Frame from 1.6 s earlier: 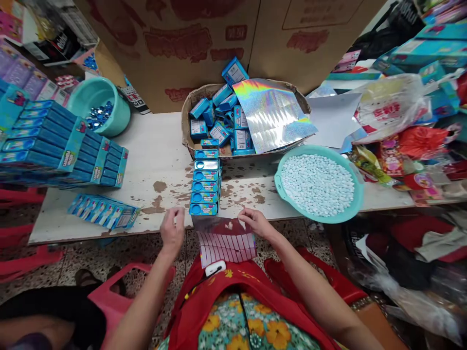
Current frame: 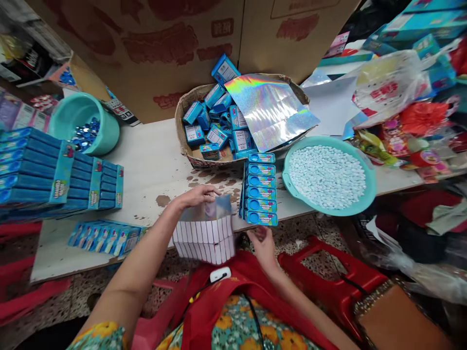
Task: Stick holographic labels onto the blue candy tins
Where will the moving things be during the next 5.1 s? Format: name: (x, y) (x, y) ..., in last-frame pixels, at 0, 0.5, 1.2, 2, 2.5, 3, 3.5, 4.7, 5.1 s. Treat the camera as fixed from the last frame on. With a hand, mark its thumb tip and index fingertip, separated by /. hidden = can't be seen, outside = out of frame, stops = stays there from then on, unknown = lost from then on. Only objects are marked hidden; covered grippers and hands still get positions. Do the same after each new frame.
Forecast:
holographic label sheet: (204, 231) (192, 233) (187, 224) (187, 214) (188, 208) stops
small holographic label: hidden hidden hidden (217, 227) (248, 224) (248, 224) (252, 210) (254, 213) (258, 212)
left hand: (217, 200)/(222, 196) (207, 205)/(209, 203) (212, 201)/(212, 203) (211, 186)/(213, 186) (243, 222)/(244, 223) (244, 225)/(245, 224) (239, 207)/(240, 194) (247, 212)/(246, 209) (239, 221)/(244, 206)
right hand: (247, 229)/(253, 222) (215, 225)/(216, 222) (212, 213)/(216, 197) (222, 226)/(224, 229) (253, 227)/(255, 233) (253, 227)/(256, 232) (271, 215)/(271, 223) (265, 213)/(268, 211) (266, 210)/(277, 208)

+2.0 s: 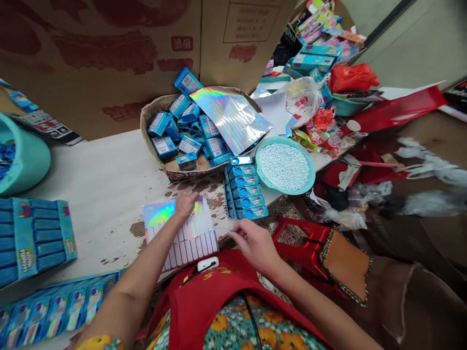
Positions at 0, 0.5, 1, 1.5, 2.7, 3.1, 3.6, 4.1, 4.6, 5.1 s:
small holographic label: (225, 235) (253, 222) (255, 221) (255, 208) (252, 210) stops
small holographic label: hidden hidden hidden hidden hidden hidden hidden hidden (197, 219) (227, 228)
left hand: (198, 197)/(199, 197) (251, 221)/(249, 222) (254, 223)/(252, 223) (244, 208)/(240, 197) (248, 211)/(245, 209) (240, 223)/(239, 207) (193, 202)/(188, 194) (192, 202)/(194, 202) (189, 198)/(190, 198) (227, 224)/(228, 228)
right hand: (231, 232)/(233, 234) (260, 223)/(262, 228) (262, 222)/(264, 227) (273, 208)/(273, 214) (261, 208)/(263, 206) (261, 205)/(267, 201) (236, 245)/(236, 241) (197, 214)/(198, 198) (205, 217)/(208, 218) (240, 224)/(239, 228)

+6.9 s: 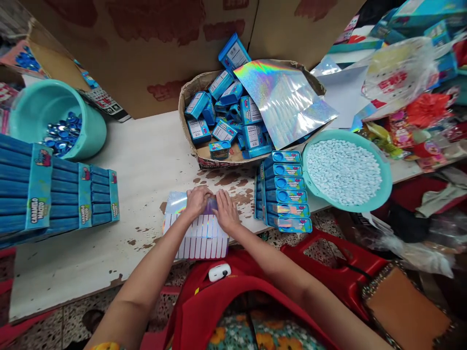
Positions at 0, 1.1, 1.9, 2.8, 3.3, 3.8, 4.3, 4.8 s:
holographic label sheet: (198, 227) (207, 228) (207, 228) (203, 226) (208, 223) (208, 223) (208, 223) (211, 228)
small holographic label: hidden (289, 206) hidden (288, 196) hidden hidden hidden hidden
small holographic label: hidden hidden hidden (224, 210) (279, 204) (282, 180) (285, 181) (285, 181)
left hand: (210, 194)/(213, 195) (278, 201)/(281, 199) (222, 196)/(221, 187) (211, 188)/(212, 186) (284, 197)/(284, 193) (277, 175)/(276, 172) (237, 189)/(234, 182) (217, 196)/(218, 193)
right hand: (215, 208)/(217, 193) (300, 203)/(301, 206) (275, 219)/(276, 209) (225, 212)/(225, 214) (304, 202)/(300, 205) (298, 178)/(303, 177) (300, 195)/(306, 180) (225, 203)/(222, 194)

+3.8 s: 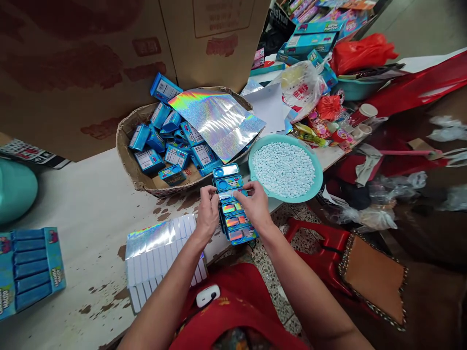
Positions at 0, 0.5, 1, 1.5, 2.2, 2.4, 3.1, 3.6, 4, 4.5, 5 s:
holographic label sheet: (163, 261) (163, 261) (172, 265) (176, 255) (166, 258) (166, 258) (166, 258) (173, 256) (176, 253) stops
small holographic label: hidden hidden hidden hidden (197, 231) (217, 198) (230, 184) (230, 184) (230, 184) hidden hidden
small holographic label: hidden hidden hidden hidden hidden hidden hidden hidden (177, 238) (198, 212) (219, 171)
left hand: (217, 194)/(217, 192) (194, 214)/(191, 207) (177, 227)/(178, 222) (174, 219)/(174, 225) (192, 233)/(193, 242) (208, 199)/(211, 196) (187, 215)/(183, 211) (165, 222)/(168, 223) (167, 216)/(169, 218) (196, 212)/(198, 212) (211, 172)/(213, 167)
right hand: (237, 192)/(242, 190) (231, 213)/(228, 200) (186, 231)/(182, 223) (185, 235)/(181, 222) (206, 231)/(206, 235) (226, 195)/(227, 197) (241, 193)/(243, 185) (173, 237)/(172, 218) (175, 240)/(176, 239) (206, 209)/(208, 207) (229, 168)/(228, 168)

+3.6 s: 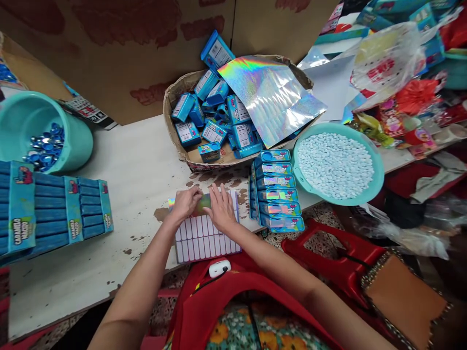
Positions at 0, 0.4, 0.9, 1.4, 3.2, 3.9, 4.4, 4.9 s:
tray of blue candy tins: (278, 191) (278, 191) (278, 191) (278, 191) hidden (127, 252) stops
small holographic label: hidden (214, 211) (252, 191) (273, 152) hidden hidden hidden hidden
left hand: (201, 195)/(202, 196) (203, 190)/(203, 191) (251, 190)/(250, 191) (264, 152)/(267, 146) unknown
right hand: (207, 210)/(208, 192) (214, 213)/(213, 212) (263, 189)/(262, 188) (287, 150)/(284, 150) (159, 241)/(162, 218) (209, 220)/(215, 198) (206, 217)/(205, 204) (241, 221)/(239, 221)

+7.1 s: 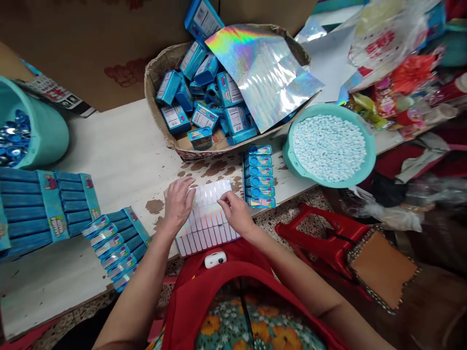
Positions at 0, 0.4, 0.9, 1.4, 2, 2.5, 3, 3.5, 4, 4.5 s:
small holographic label: hidden hidden hidden (209, 198) (260, 191) (260, 191) (260, 191) (260, 191) hidden hidden
small holographic label: hidden hidden hidden hidden hidden hidden hidden (196, 204) (257, 181) (259, 179)
left hand: (192, 190)/(192, 180) (184, 195)/(182, 194) (182, 195)/(185, 194) (202, 194)/(204, 189) (254, 189)/(253, 187) (227, 194)/(224, 189) (181, 196)/(182, 196) (182, 187)/(182, 184) (249, 180)/(250, 176) (240, 184)/(239, 183)
right hand: (219, 201)/(220, 201) (200, 202)/(198, 189) (196, 203)/(192, 198) (215, 198)/(214, 201) (268, 188)/(271, 189) (275, 189)/(280, 185) (189, 204)/(186, 188) (199, 199)/(200, 202) (262, 180)/(262, 182) unknown

